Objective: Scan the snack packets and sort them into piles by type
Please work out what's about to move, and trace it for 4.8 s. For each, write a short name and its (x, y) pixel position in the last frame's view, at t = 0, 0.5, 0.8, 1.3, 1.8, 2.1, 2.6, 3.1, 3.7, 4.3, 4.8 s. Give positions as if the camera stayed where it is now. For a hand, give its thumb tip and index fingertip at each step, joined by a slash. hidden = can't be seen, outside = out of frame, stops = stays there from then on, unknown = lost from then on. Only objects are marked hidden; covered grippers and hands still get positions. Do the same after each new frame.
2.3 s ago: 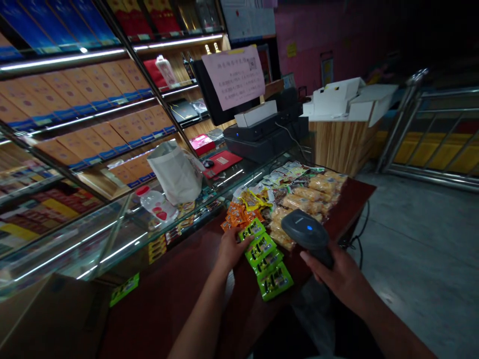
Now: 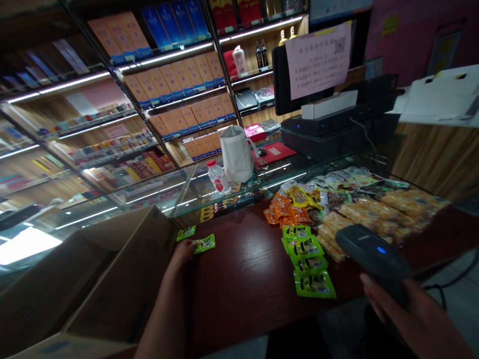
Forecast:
dark gray barcode scanner: (373, 256) (369, 254) (368, 255) (367, 257) (369, 260) (374, 251) (379, 253) (366, 251) (364, 251) (361, 250) (365, 248)
green snack packet: (204, 243) (205, 242) (189, 229) stops
green snack packet: (296, 232) (296, 232) (296, 232) (296, 232) (296, 232) (296, 232) (296, 232) (296, 232) (296, 232) (302, 228) (307, 222)
left hand: (196, 242)/(196, 245) (204, 246)/(204, 240) (186, 231)/(187, 229) (184, 234)/(186, 227) (186, 236)/(183, 227) (227, 223)/(226, 211) (296, 247)/(285, 245) (299, 248)/(290, 242) (301, 249)/(292, 237) unknown
right hand: (365, 280)/(373, 294) (360, 280)/(366, 293) (361, 279)/(373, 296) (358, 279)/(367, 290) (359, 280)/(369, 294) (364, 273)/(369, 282) (370, 272)/(366, 266) (359, 268)/(352, 257) (358, 268)/(353, 257) (356, 268)/(351, 256) (360, 265)/(354, 256)

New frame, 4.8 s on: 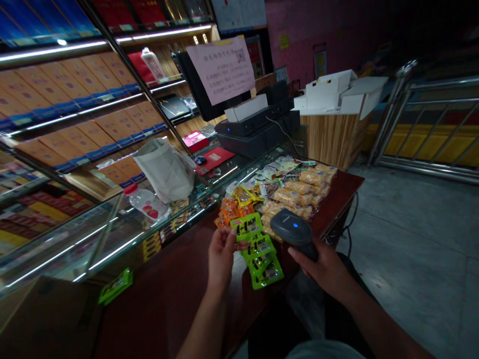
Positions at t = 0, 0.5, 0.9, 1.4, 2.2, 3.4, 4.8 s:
dark gray barcode scanner: (293, 229) (285, 237) (280, 242) (280, 245) (296, 242) hidden (279, 252)
green snack packet: (246, 225) (243, 223) (240, 224) (235, 229) (127, 308) (121, 300) (121, 300)
green snack packet: (256, 246) (256, 246) (256, 246) (256, 246) (256, 246) (258, 248) (231, 239)
left hand: (239, 229)/(233, 234) (238, 235)/(233, 236) (235, 235)/(230, 235) (230, 239)/(225, 239) (128, 311)/(119, 310) (241, 252)/(238, 258) (228, 247)/(233, 244)
right hand: (290, 247)/(289, 239) (284, 257)/(282, 247) (281, 264)/(276, 250) (281, 266)/(279, 257) (294, 265)/(307, 268) unknown

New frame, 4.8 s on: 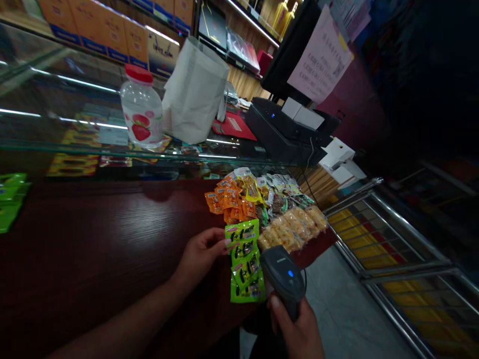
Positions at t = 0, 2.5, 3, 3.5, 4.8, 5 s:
dark gray barcode scanner: (284, 275) hidden hidden hidden (317, 318) (320, 317)
green snack packet: (242, 234) outside outside outside (141, 293) (141, 293)
green snack packet: hidden (244, 261) (244, 261) (244, 261) (251, 256) (252, 249)
left hand: (233, 241)/(231, 238) outside outside outside (256, 279)/(249, 271) (260, 272)/(251, 263)

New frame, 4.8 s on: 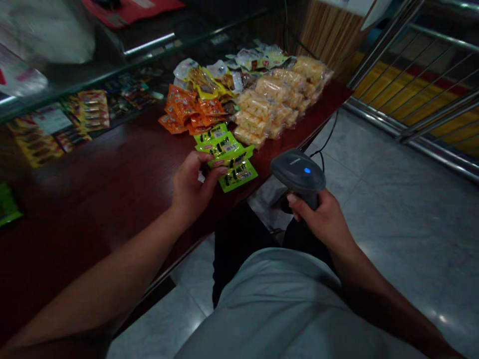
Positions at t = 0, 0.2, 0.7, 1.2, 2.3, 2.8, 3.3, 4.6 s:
dark gray barcode scanner: (299, 174) (301, 171) (280, 179) (278, 181) (302, 183) (305, 185) (305, 184) (280, 174)
green snack packet: (233, 160) (228, 152) (225, 150) (226, 150) (41, 236) hidden hidden outside
green snack packet: (239, 177) (239, 177) (239, 177) (239, 177) (239, 177) (239, 177) (239, 177) (255, 197)
left hand: (225, 169)/(214, 166) (217, 159)/(209, 158) (212, 155)/(208, 154) (212, 156)/(209, 155) outside/(10, 236) unknown
right hand: (287, 196)/(294, 200) (289, 193)/(292, 197) (274, 203)/(282, 207) (272, 206)/(282, 209) (292, 207)/(298, 213) (297, 209)/(305, 218) (298, 207)/(303, 210) (270, 196)/(276, 191)

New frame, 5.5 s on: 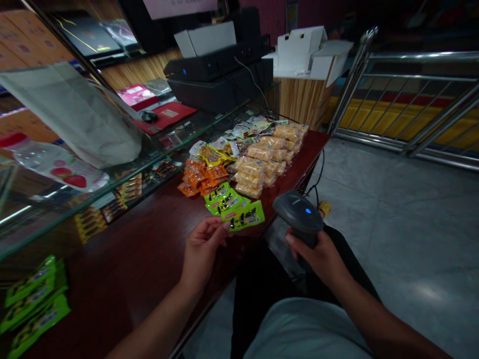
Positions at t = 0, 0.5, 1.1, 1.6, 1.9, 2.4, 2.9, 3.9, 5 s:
dark gray barcode scanner: (299, 213) (276, 228) (271, 229) (279, 231) (295, 227) (304, 224) (303, 221) (302, 220) (273, 180)
green snack packet: (244, 216) (228, 209) (226, 207) (214, 207) (158, 236) (154, 256) (39, 328) (18, 327) (18, 327)
green snack packet: (237, 213) (237, 213) (237, 213) (237, 213) (237, 213) (237, 213) (237, 213) (237, 213) (221, 175)
left hand: (233, 226)/(227, 225) (220, 218)/(214, 217) (219, 218)/(213, 219) (206, 216)/(199, 217) (147, 239)/(141, 239) (147, 277)/(156, 252) (28, 341)/(27, 331) (137, 259)/(136, 244) (215, 181)/(210, 182)
right hand: (284, 236)/(289, 238) (272, 251)/(271, 238) (269, 251)/(268, 236) (276, 252)/(276, 241) (292, 248)/(298, 248) (300, 244)/(306, 249) (299, 244)/(307, 250) (300, 241)/(306, 247) (267, 199)/(274, 203)

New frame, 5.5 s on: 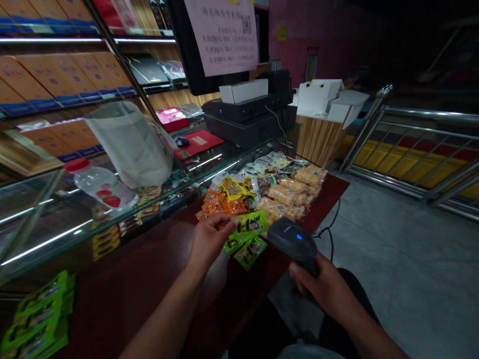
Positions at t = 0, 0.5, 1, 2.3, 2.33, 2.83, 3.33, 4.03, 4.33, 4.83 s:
dark gray barcode scanner: (293, 240) (290, 246) (286, 250) (289, 249) (289, 249) (324, 245) (319, 242) (319, 243) (322, 241) (310, 243)
green snack packet: (249, 223) (248, 221) (245, 222) (245, 222) (244, 222) (134, 282) (133, 298) (44, 305) (48, 303) (19, 313)
left hand: (242, 220)/(238, 222) (238, 218)/(236, 219) (237, 217)/(232, 223) (234, 218)/(231, 222) (234, 218)/(230, 222) (121, 271)/(123, 275) (134, 305)/(139, 285) (29, 315)/(48, 300) (33, 313)/(46, 298) (225, 239)/(223, 230)
right hand: (287, 262)/(292, 264) (286, 269)/(288, 265) (282, 274)/(286, 272) (284, 272)/(290, 274) (285, 272)/(290, 274) (317, 270)/(324, 282) (314, 267)/(321, 278) (313, 267)/(320, 279) (314, 265)/(321, 277) (307, 263)/(312, 273)

